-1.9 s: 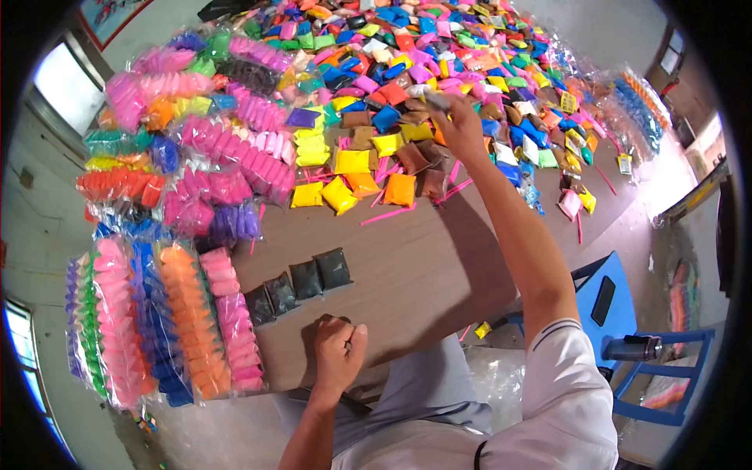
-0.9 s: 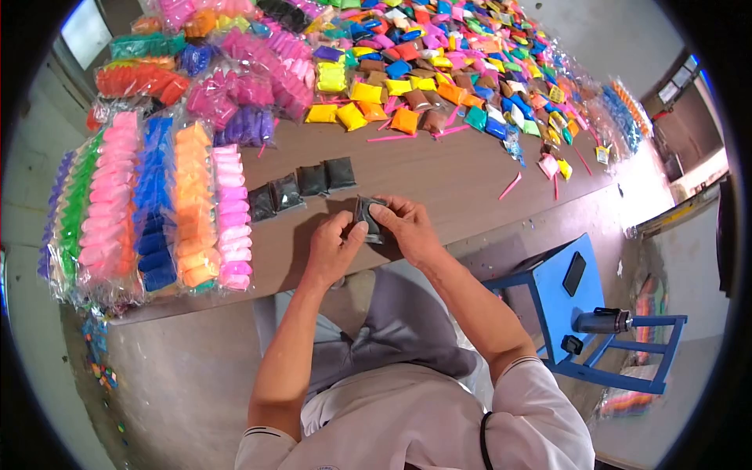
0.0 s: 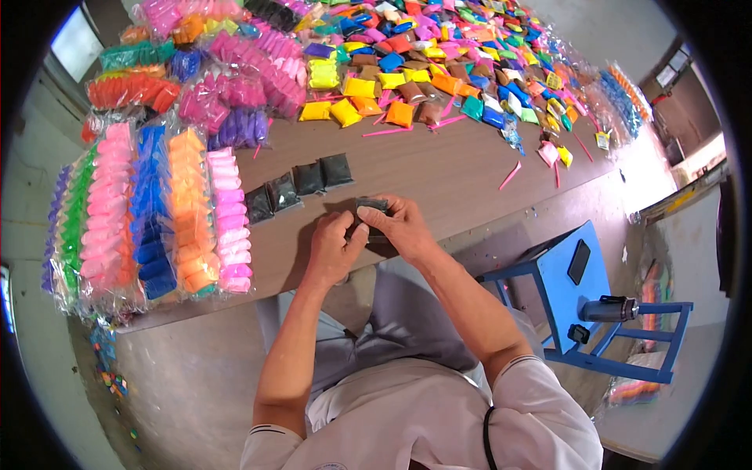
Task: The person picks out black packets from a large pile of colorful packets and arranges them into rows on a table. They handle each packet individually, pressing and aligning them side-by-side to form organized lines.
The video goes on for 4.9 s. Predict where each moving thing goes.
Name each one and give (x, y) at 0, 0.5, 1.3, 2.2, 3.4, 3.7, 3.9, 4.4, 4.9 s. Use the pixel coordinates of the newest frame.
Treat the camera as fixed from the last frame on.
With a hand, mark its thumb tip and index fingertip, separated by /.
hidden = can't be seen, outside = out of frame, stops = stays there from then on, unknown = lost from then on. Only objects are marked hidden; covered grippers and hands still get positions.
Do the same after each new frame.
black packet: (372, 215) (368, 208) (357, 166) (361, 158) (362, 167) stops
right hand: (362, 209)/(357, 211) (368, 217)/(363, 217) (356, 170)/(360, 149) (308, 184)/(314, 157) (365, 166)/(360, 146) (366, 160)/(363, 136) (348, 162)/(345, 138) (462, 109)/(461, 104) (522, 68)/(520, 64)

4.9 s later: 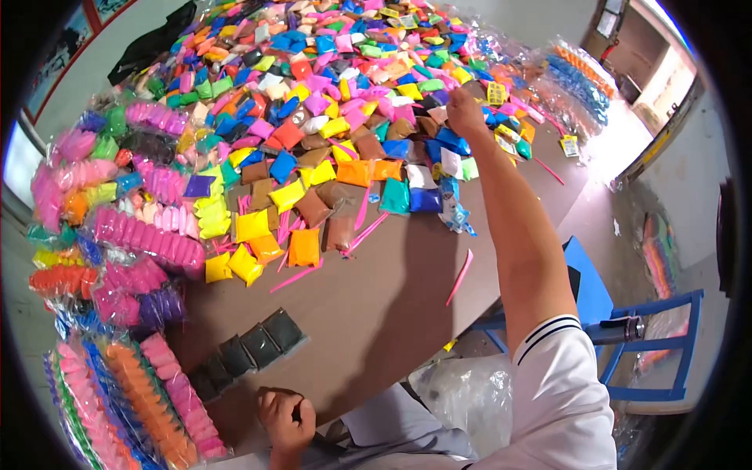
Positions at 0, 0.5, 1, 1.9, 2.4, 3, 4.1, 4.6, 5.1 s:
black packet: hidden (431, 102) (359, 297) (295, 404) (291, 400) (297, 402) (307, 319) stops
left hand: (305, 403)/(301, 403) (307, 403)/(299, 404) (302, 401)/(296, 400) (286, 413)/(285, 405) (291, 415)/(286, 408) (292, 415)/(287, 411) (295, 416)/(294, 420) stops
right hand: (451, 102)/(448, 96) (428, 106)/(437, 100) (365, 308)/(356, 285) (293, 409)/(292, 408) (296, 409)/(294, 409) (292, 410)/(295, 411) (307, 327)/(306, 318) (338, 310)/(349, 328) (336, 366)/(359, 379)

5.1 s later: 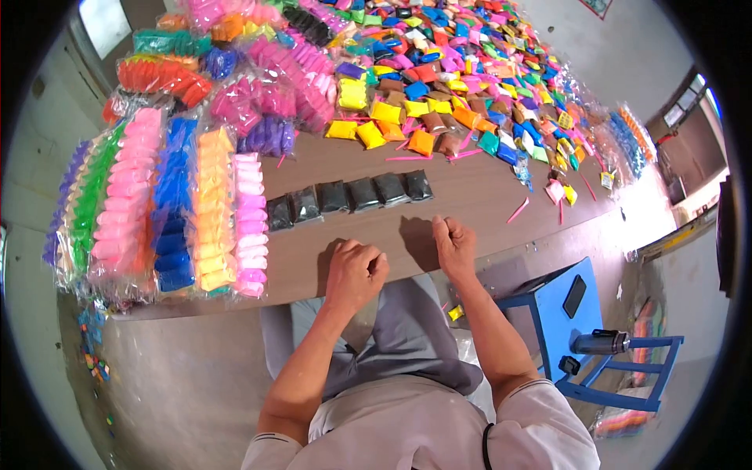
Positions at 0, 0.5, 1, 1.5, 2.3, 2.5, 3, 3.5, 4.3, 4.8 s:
black packet: hidden hidden hidden hidden (434, 81) (442, 76) (398, 209) (376, 246) (385, 249) (387, 241)
right hand: (436, 218)/(443, 242) (429, 221)/(436, 239) (430, 126)/(429, 123) (400, 85)/(396, 77) (429, 87)/(432, 79) (443, 73)/(444, 73) (405, 211)/(399, 210) (385, 244)/(382, 246) (385, 247)/(383, 255) (396, 244)/(383, 239)

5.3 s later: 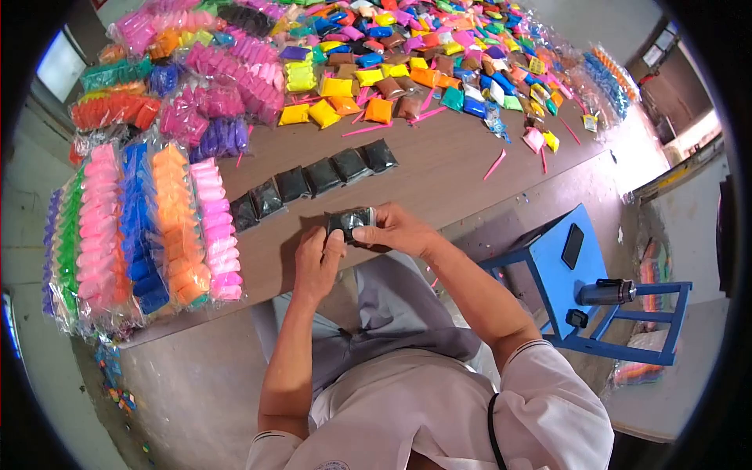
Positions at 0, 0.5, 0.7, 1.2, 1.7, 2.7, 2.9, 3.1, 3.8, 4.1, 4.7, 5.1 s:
black packet: (350, 223) (425, 146) (408, 145) (407, 148) (456, 134) (453, 128) (428, 128) (477, 128) (400, 142) stops
pink plastic stick: (495, 164) (495, 164) (495, 164) (495, 164) (495, 164) (495, 164) (495, 164) (495, 164) (495, 164) (497, 164) (452, 136) (453, 135)
left hand: (341, 232)/(336, 251) (348, 239)/(345, 240) stops
right hand: (356, 236)/(350, 237) (433, 161)/(433, 137) (420, 157)/(411, 130) (421, 152)/(431, 133) (461, 137)/(470, 129) (457, 132)/(465, 131) (436, 132)/(443, 132) (478, 130)/(484, 130) (424, 138)/(426, 140) (503, 164)/(510, 172) (457, 135)/(461, 128) (491, 181)/(494, 165)

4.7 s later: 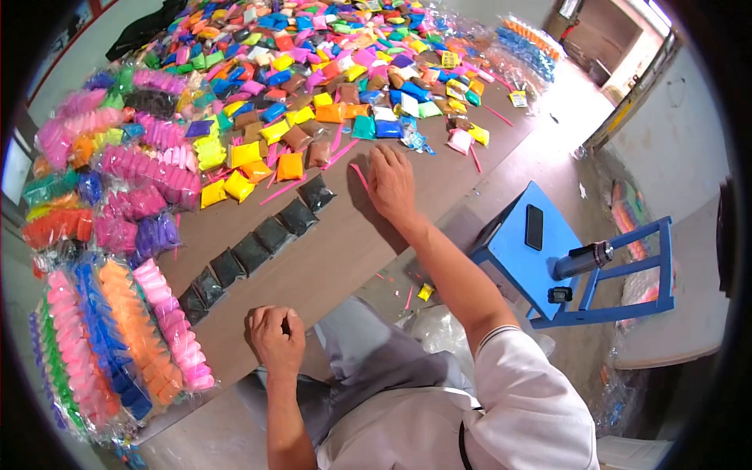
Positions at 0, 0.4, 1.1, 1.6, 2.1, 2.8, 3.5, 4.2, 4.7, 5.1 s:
black packet: hidden hidden hidden hidden hidden hidden hidden (259, 99) (240, 183) (249, 314)
pink plastic stick: (361, 177) (356, 181) (356, 181) (356, 181) (356, 181) (389, 154) (405, 151) stops
left hand: (290, 313)/(286, 314) (290, 313)/(287, 315) (292, 317)/(288, 316) (293, 319)/(288, 319) (291, 317)/(288, 318) (292, 320)/(287, 318) (253, 315)/(248, 317) (250, 314)/(247, 318) (239, 314)/(240, 317) (234, 312)/(242, 311)
right hand: (372, 168)/(375, 159) (419, 206)/(419, 187) (330, 198)/(318, 175) (336, 206)/(329, 183) (320, 214)/(306, 197) (408, 164)/(409, 163) (302, 136)/(299, 131) (265, 104)/(265, 95) (251, 180)/(242, 175) (275, 314)/(249, 308)

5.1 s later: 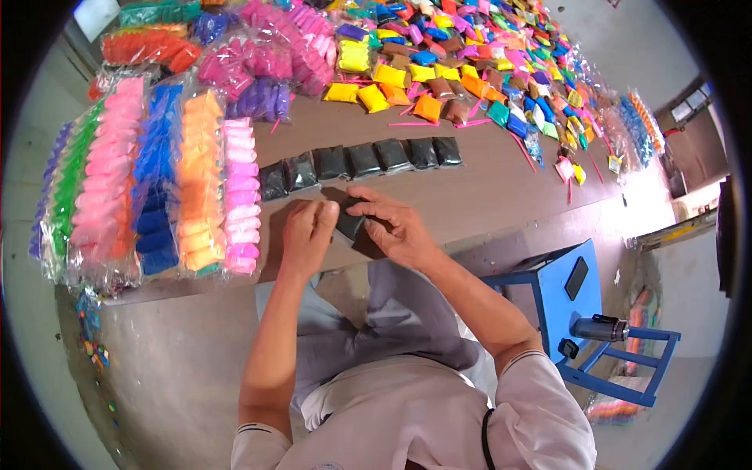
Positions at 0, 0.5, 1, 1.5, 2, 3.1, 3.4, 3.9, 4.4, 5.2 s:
black packet: (348, 214) (354, 218) (349, 206) (346, 207) (486, 156) (474, 153) stops
left hand: (333, 204)/(332, 209) (345, 215)/(334, 215) (345, 215)/(327, 224) (348, 221)/(330, 230) (346, 225)/(338, 227) stops
right hand: (371, 227)/(351, 208) (358, 214)/(351, 205) (360, 216)/(354, 215) (355, 217)/(355, 229) (497, 155)/(500, 150) (450, 158)/(448, 137) (408, 160)/(406, 131) (389, 164)/(389, 137) (328, 174)/(327, 146) (298, 177)/(297, 147)

